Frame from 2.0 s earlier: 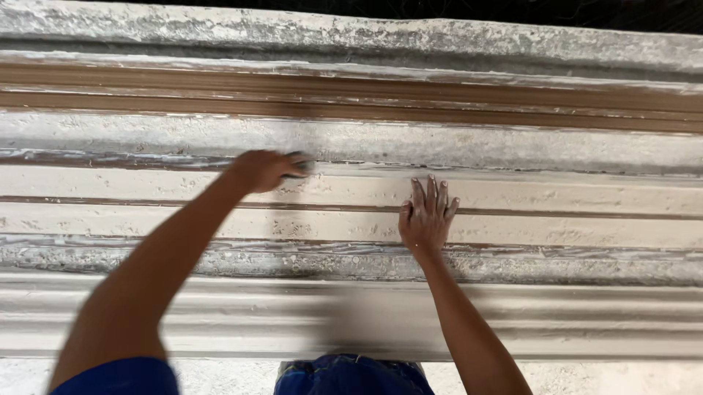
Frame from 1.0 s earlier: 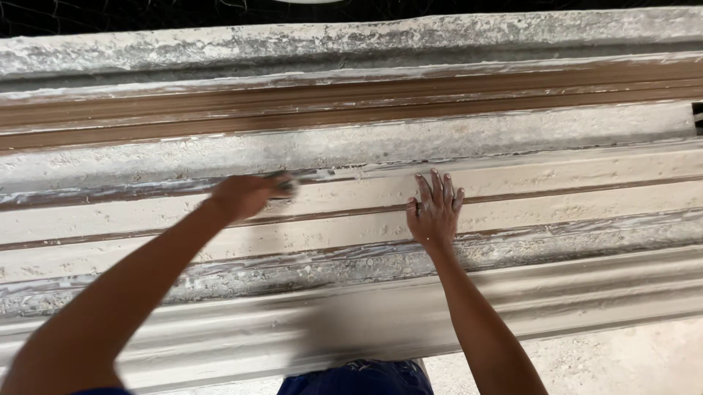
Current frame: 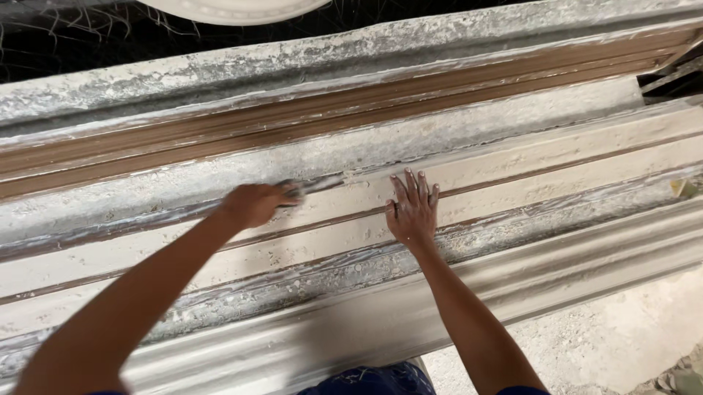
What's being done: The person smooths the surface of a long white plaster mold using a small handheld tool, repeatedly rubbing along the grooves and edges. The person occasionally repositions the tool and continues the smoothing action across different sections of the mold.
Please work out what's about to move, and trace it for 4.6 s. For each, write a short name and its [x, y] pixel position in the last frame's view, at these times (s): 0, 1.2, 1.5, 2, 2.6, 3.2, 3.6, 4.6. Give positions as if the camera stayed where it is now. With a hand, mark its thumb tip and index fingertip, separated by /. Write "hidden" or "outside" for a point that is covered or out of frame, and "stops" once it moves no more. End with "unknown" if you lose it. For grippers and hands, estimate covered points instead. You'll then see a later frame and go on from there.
small metal scraper: [290, 192] [304, 193] [353, 183] [383, 170] [388, 172] [366, 185] [433, 160] [466, 166]
left hand: [272, 206]/[302, 202] [306, 203]/[320, 195] [350, 199]/[357, 197] [361, 184]/[383, 183] [370, 184]/[398, 179] [359, 196]/[381, 190] [409, 173]/[426, 175] [458, 178]/[460, 180]
right hand: [389, 203]/[394, 178] [391, 202]/[412, 174] [392, 203]/[417, 176] [407, 198]/[424, 177] [495, 178]/[503, 157] [495, 179]/[503, 157] [498, 182]/[509, 158] [535, 181]/[548, 162]

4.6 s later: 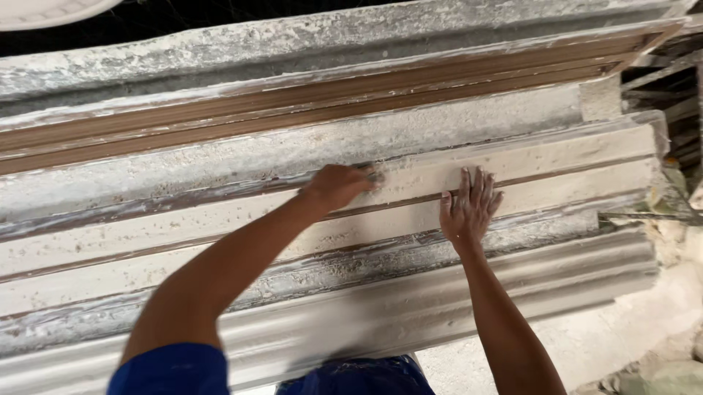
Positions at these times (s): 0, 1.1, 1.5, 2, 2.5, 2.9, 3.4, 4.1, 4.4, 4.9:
small metal scraper: [369, 176] [417, 160] [361, 180] [370, 178] [390, 174] [441, 160] [454, 154] [496, 150] [511, 138] [453, 163]
left hand: [357, 189]/[365, 190] [391, 171]/[410, 171] [358, 194]/[376, 190] [368, 189]/[388, 185] [394, 182]/[410, 177] [425, 171]/[443, 170] [429, 162]/[453, 164] [477, 160]/[498, 162] [493, 152]/[508, 153] [458, 172]/[464, 165]
right hand: [445, 192]/[465, 170] [435, 198]/[459, 174] [523, 187]/[543, 163] [531, 182]/[546, 155] [530, 182]/[545, 154] [528, 183]/[542, 157] [529, 181]/[544, 156] [534, 183]/[558, 157] [544, 181]/[571, 154] [652, 156]/[677, 145]

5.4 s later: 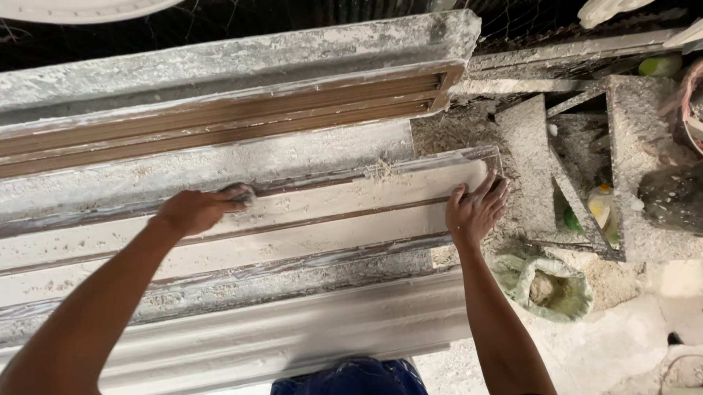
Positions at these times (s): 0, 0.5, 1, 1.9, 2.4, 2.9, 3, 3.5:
small metal scraper: [238, 196] [306, 191] [332, 187] [365, 178] [352, 180] [373, 180] [397, 180] [434, 171]
left hand: [240, 207]/[265, 199] [293, 199]/[319, 202] [323, 195]/[347, 197] [352, 186]/[372, 192] [339, 184]/[367, 187] [357, 190]/[381, 195] [389, 189]/[406, 193] [435, 184]/[436, 189]
right hand: [462, 184]/[497, 172] [450, 190]/[464, 168] [428, 196]/[437, 170] [430, 203]/[439, 172] [424, 201]/[446, 172] [481, 196]/[506, 185] [485, 195]/[513, 187] [483, 193]/[516, 187]

